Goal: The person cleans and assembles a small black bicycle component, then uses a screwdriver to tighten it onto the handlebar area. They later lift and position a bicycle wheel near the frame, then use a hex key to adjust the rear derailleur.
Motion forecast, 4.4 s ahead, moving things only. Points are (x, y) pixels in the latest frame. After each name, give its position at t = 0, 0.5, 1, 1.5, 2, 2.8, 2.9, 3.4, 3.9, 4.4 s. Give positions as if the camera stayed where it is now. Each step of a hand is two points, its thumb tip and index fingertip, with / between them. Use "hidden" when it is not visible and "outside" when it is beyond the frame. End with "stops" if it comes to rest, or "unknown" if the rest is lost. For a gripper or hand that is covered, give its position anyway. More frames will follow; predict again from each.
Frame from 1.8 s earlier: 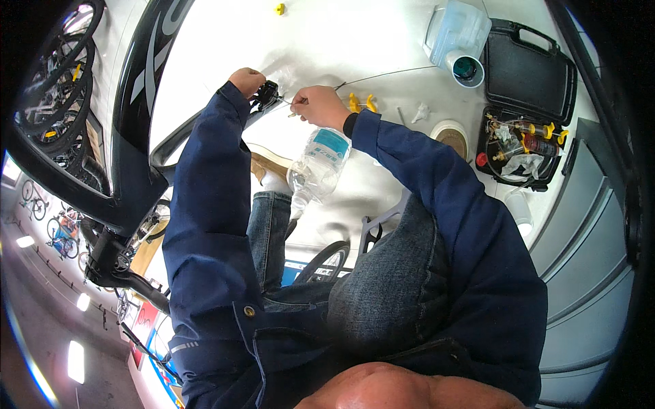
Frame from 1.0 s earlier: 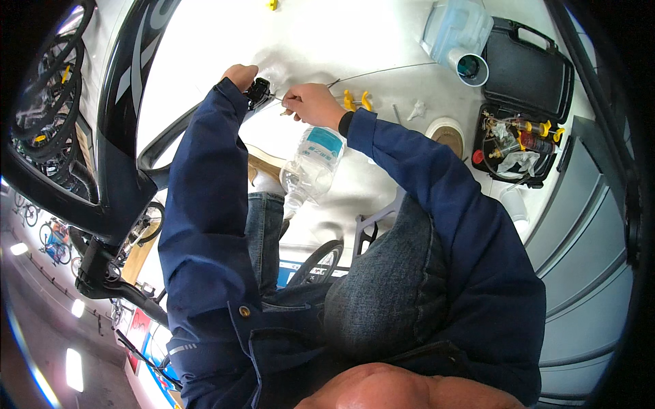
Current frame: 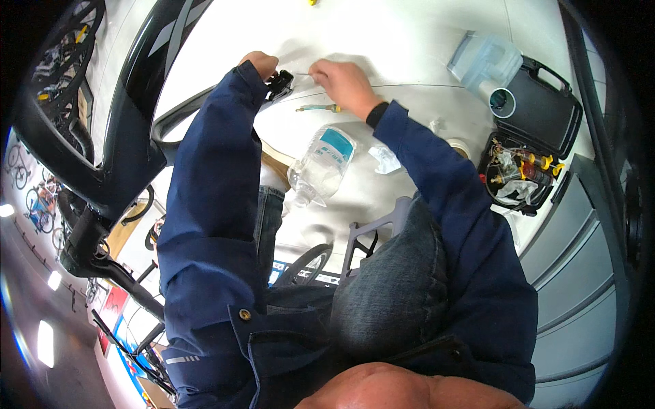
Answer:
silver hex key: (305, 75) (299, 73) (293, 72) (287, 71) (305, 84) (301, 94) stops
left hand: (271, 67)/(272, 70) (274, 70)/(274, 69) (271, 68)/(273, 68) (272, 66)/(274, 69) (274, 79)/(274, 67) stops
right hand: (317, 76)/(316, 75) (295, 68)/(294, 68) (291, 68)/(290, 67) (292, 67)/(292, 65) (315, 86)/(314, 85) (311, 96)/(311, 97) (308, 97)/(311, 96) (306, 100)/(309, 98) (307, 100)/(308, 101) (300, 99)/(300, 102)

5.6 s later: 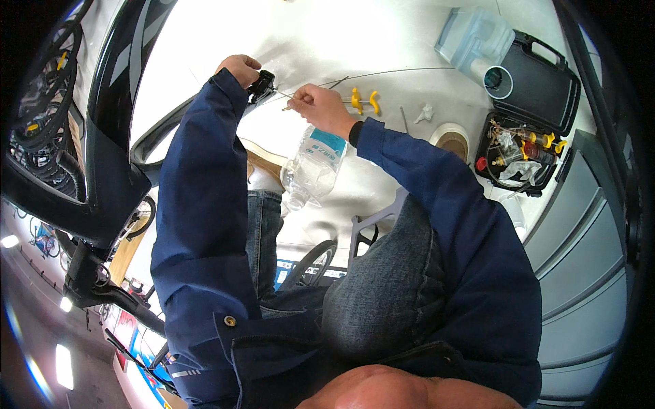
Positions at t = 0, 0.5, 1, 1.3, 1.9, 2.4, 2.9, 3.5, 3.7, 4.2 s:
silver hex key: (286, 95) (284, 97) (275, 91) (278, 88) (280, 95) (278, 92) (273, 90) (283, 95) stops
right hand: (292, 103)/(297, 101) (291, 100)/(287, 112) (275, 92)/(280, 102) (283, 78)/(280, 97) (281, 98)/(285, 95) (279, 94)/(281, 100) (275, 89)/(274, 104) (290, 97)/(295, 93) (290, 107)/(295, 106) (290, 106)/(295, 106)

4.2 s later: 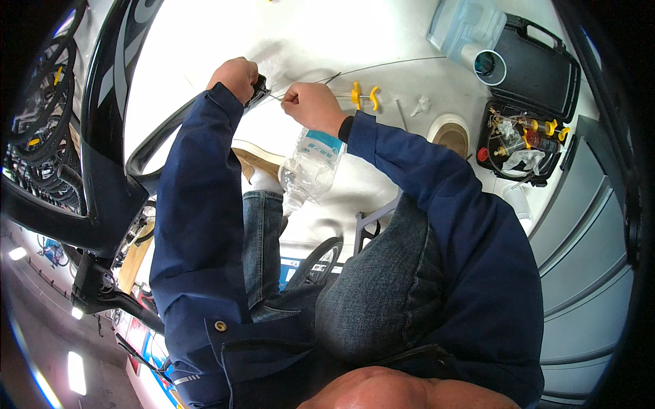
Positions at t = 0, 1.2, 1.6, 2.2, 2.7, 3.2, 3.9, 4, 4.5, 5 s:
silver hex key: (279, 99) (278, 99) (275, 96) (270, 91) (274, 97) (266, 93) (282, 95) stops
right hand: (284, 106)/(290, 105) (283, 103)/(287, 103) (278, 98)/(281, 103) (272, 95)/(271, 100) (275, 100)/(276, 107) (265, 93)/(264, 101) (287, 99)/(286, 100) (284, 98)/(284, 99) stops

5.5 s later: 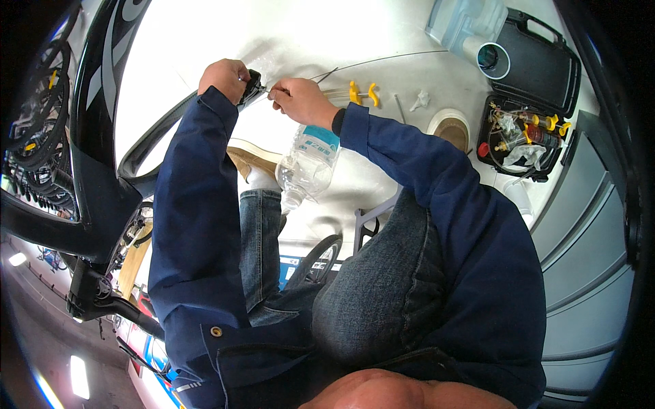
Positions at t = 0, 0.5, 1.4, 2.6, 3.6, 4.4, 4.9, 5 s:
silver hex key: (270, 92) (264, 91) (263, 89) hidden (291, 101) (291, 90) stops
left hand: (236, 81)/(244, 77) (238, 82)/(243, 77) (241, 79)/(242, 78) (283, 86)/(263, 57) (269, 115)/(272, 105) (283, 90)/(285, 83) stops
right hand: (273, 95)/(273, 101) (266, 90)/(263, 104) (262, 94)/(269, 96) (309, 81)/(302, 82) (300, 103)/(307, 97) stops

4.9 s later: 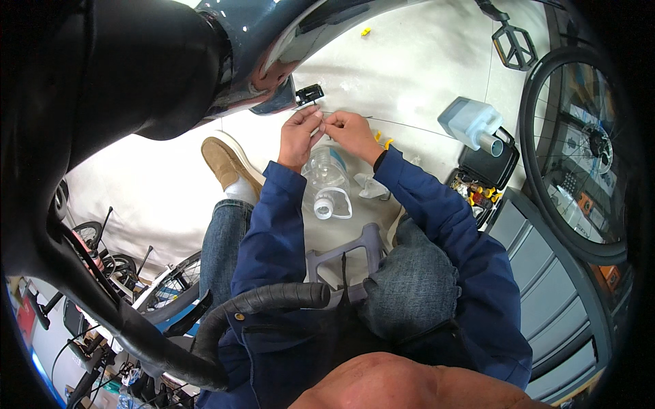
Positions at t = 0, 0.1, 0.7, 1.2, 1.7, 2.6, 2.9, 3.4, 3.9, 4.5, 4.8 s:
silver hex key: (321, 119) (321, 119) (320, 112) (319, 108) (317, 105) hidden hidden hidden hidden hidden hidden
left hand: (319, 114)/(319, 108) (318, 113)/(319, 108) (305, 108)/(288, 85) (305, 102)/(302, 95) (307, 102)/(304, 100) (276, 167)/(255, 155) (314, 223)/(296, 205) (364, 363)/(369, 366) (367, 371)/(382, 365) (371, 389)/(384, 380) (302, 343)/(294, 332)
right hand: (324, 127)/(326, 127) (323, 126)/(325, 127) (323, 123)/(317, 125) (323, 114)/(316, 118) (319, 109)/(311, 112) (363, 129)/(367, 112) (489, 188)/(487, 144) (511, 332)/(525, 298) (475, 304)/(478, 270) (444, 315)/(445, 282) (453, 299)/(453, 266)

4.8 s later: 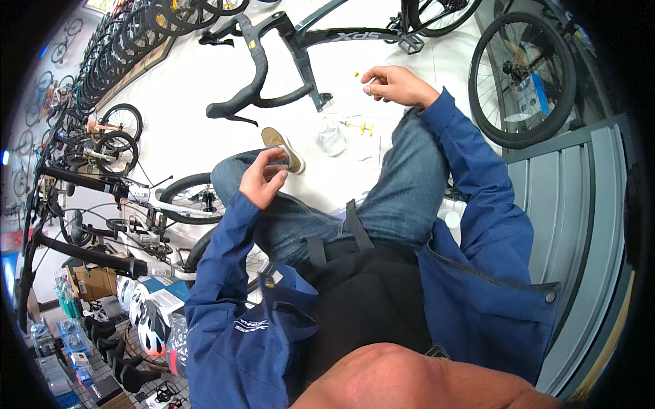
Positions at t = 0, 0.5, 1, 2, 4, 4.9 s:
dark hex key: (348, 100) (348, 100) (348, 100) (343, 109) (335, 86) (336, 87)
left hand: (285, 175)/(284, 151) (310, 119)/(309, 118) (332, 113)/(335, 115) (332, 112)/(333, 115) stops
right hand: (363, 88)/(361, 83) (346, 112)/(348, 115) (338, 125)/(337, 126) (353, 125)/(354, 124) (337, 97)/(334, 99) (341, 98)/(339, 99)

